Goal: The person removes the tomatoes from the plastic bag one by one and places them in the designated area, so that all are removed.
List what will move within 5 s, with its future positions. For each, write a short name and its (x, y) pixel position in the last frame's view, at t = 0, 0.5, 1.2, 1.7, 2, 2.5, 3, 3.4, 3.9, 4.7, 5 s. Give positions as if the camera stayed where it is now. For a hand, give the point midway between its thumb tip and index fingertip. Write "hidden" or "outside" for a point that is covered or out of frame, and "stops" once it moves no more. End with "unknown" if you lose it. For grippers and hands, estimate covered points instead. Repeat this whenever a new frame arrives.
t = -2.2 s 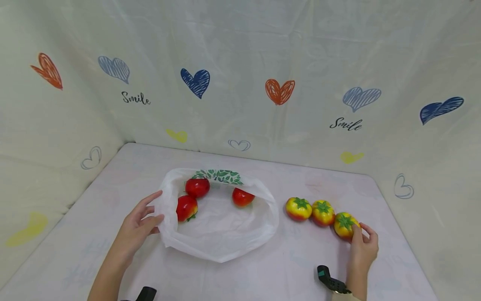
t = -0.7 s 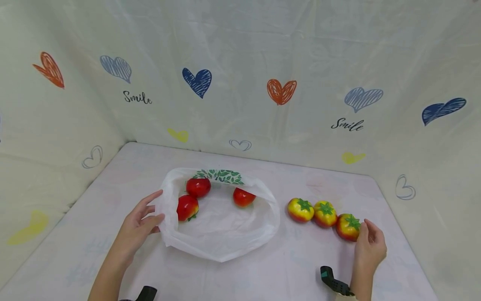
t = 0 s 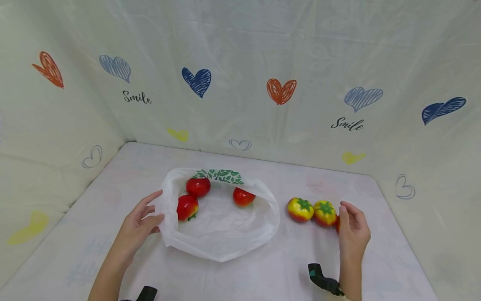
red and yellow tomato: (243, 196) (243, 196) (243, 196) (243, 196) (243, 196) (242, 192) (240, 189) (239, 187) (239, 185) (238, 191) (237, 197)
right hand: (344, 208) (312, 203) (258, 211) (243, 209) (243, 207) (240, 200) (237, 193) (235, 188) (236, 186) (234, 192) (233, 197)

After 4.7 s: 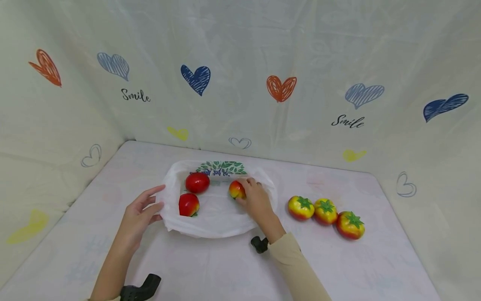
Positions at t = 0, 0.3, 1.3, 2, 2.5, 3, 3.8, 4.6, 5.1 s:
red and yellow tomato: (238, 190) (237, 195) (242, 204) (264, 210) (279, 215) (294, 219) (295, 236) (302, 237) (300, 234)
right hand: (234, 190) (233, 195) (241, 203) (267, 209) (284, 214) (300, 218) (299, 233) (308, 234) (306, 230)

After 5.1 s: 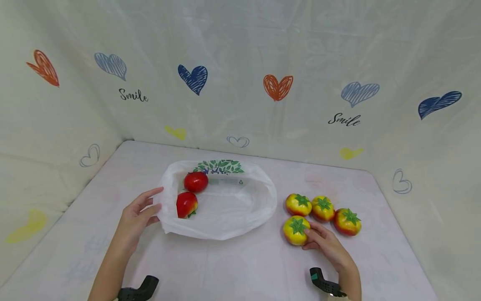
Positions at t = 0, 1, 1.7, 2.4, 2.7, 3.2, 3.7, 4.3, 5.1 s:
right hand: (304, 228) (314, 220) (315, 215) (284, 209) (262, 208) (225, 213) (194, 216) (182, 210) (178, 207)

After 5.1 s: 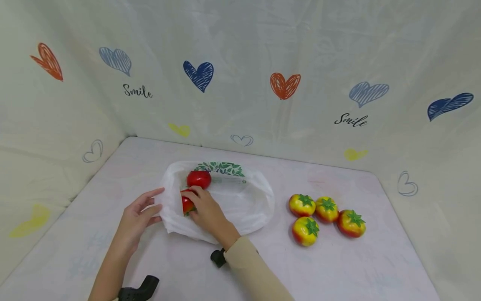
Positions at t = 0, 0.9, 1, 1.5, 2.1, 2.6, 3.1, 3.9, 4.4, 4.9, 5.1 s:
red and yellow tomato: (189, 201) (189, 203) (189, 203) (192, 206) (201, 202) (218, 201) (242, 206) (296, 207) (318, 211) (331, 218) (334, 224)
right hand: (181, 205) (179, 205) (179, 205) (185, 209) (197, 204) (219, 202) (245, 208) (302, 209) (328, 214) (343, 220) (346, 225)

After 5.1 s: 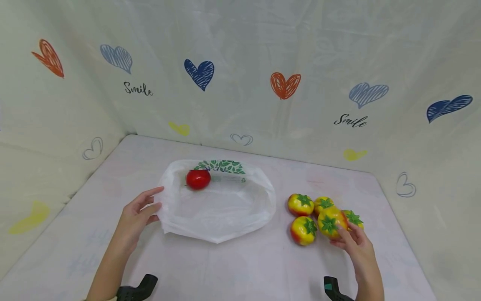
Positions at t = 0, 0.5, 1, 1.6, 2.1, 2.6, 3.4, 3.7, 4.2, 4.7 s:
red and yellow tomato: (332, 223) (331, 233) (329, 238) stops
right hand: (344, 225) (341, 233) (339, 242) (339, 240) (349, 237) (344, 229) (318, 216) (296, 212) (261, 213) (226, 213)

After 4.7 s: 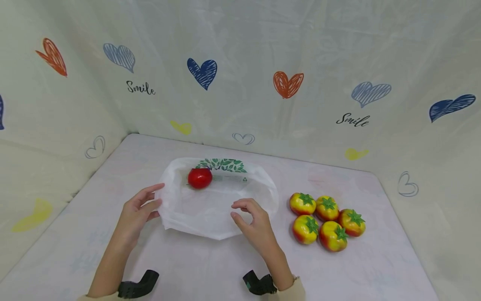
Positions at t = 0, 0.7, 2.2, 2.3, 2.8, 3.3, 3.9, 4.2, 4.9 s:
red and yellow tomato: (200, 177) (200, 177) (200, 179) (200, 178) (197, 180) (196, 181) (195, 189) (197, 193) (200, 198)
right hand: (228, 212) (204, 195) (203, 175) (202, 175) (200, 174) (197, 176) (191, 185) (191, 188) (190, 196)

